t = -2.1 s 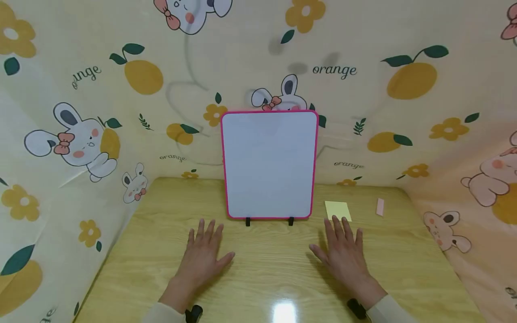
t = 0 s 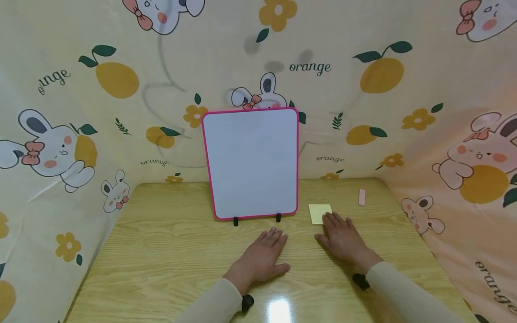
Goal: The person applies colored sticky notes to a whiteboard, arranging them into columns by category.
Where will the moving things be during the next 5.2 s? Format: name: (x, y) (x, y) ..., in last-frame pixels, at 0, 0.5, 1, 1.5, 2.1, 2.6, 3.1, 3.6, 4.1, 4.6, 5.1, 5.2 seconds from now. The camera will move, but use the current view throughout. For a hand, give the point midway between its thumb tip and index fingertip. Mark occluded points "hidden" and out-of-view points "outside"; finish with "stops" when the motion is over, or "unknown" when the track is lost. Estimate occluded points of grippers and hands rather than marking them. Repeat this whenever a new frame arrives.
yellow sticky note pad: (321, 214) (311, 227) (300, 235) (283, 237) (264, 241) (257, 244) (257, 246) (256, 247) (256, 245) stops
left hand: (293, 250) (303, 248) unknown
right hand: (325, 225) (318, 240) (307, 249) (291, 249) unknown

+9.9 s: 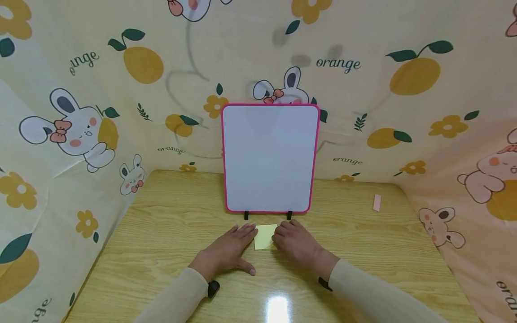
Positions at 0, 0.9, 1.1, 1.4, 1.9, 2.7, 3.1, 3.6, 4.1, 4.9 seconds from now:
left hand: (261, 250) (265, 254) (268, 261) (266, 258) (264, 252) (262, 250) stops
right hand: (282, 242) (277, 238) (278, 239) (280, 242) (280, 253) (276, 255) (276, 250) (276, 249) (275, 247) (279, 243)

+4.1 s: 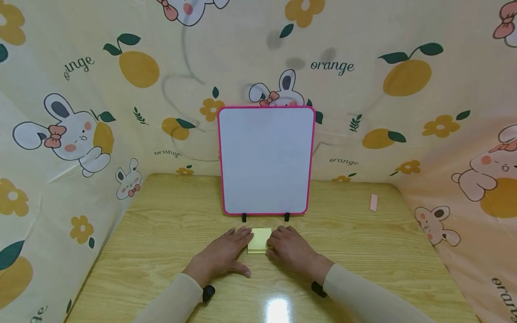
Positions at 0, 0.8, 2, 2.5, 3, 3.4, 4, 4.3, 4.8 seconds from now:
single yellow sticky note: (259, 238) (258, 237) (257, 235) (258, 234) (256, 231) (257, 228) (257, 225) (257, 223) (259, 220)
right hand: (273, 249) (277, 245) (276, 238) (276, 235) (276, 227) (274, 223) (274, 218) (275, 217) (276, 213)

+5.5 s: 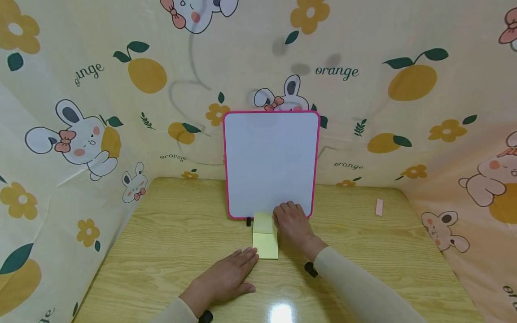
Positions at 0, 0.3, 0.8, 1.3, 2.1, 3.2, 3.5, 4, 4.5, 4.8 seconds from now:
single yellow sticky note: (263, 223) (264, 222) (269, 214) (265, 188) (252, 151) (250, 148) (250, 151) (250, 155) stops
right hand: (281, 216) (282, 214) (285, 213) (282, 191) (269, 155) (266, 153) (266, 157) (266, 162) (259, 162) (254, 159)

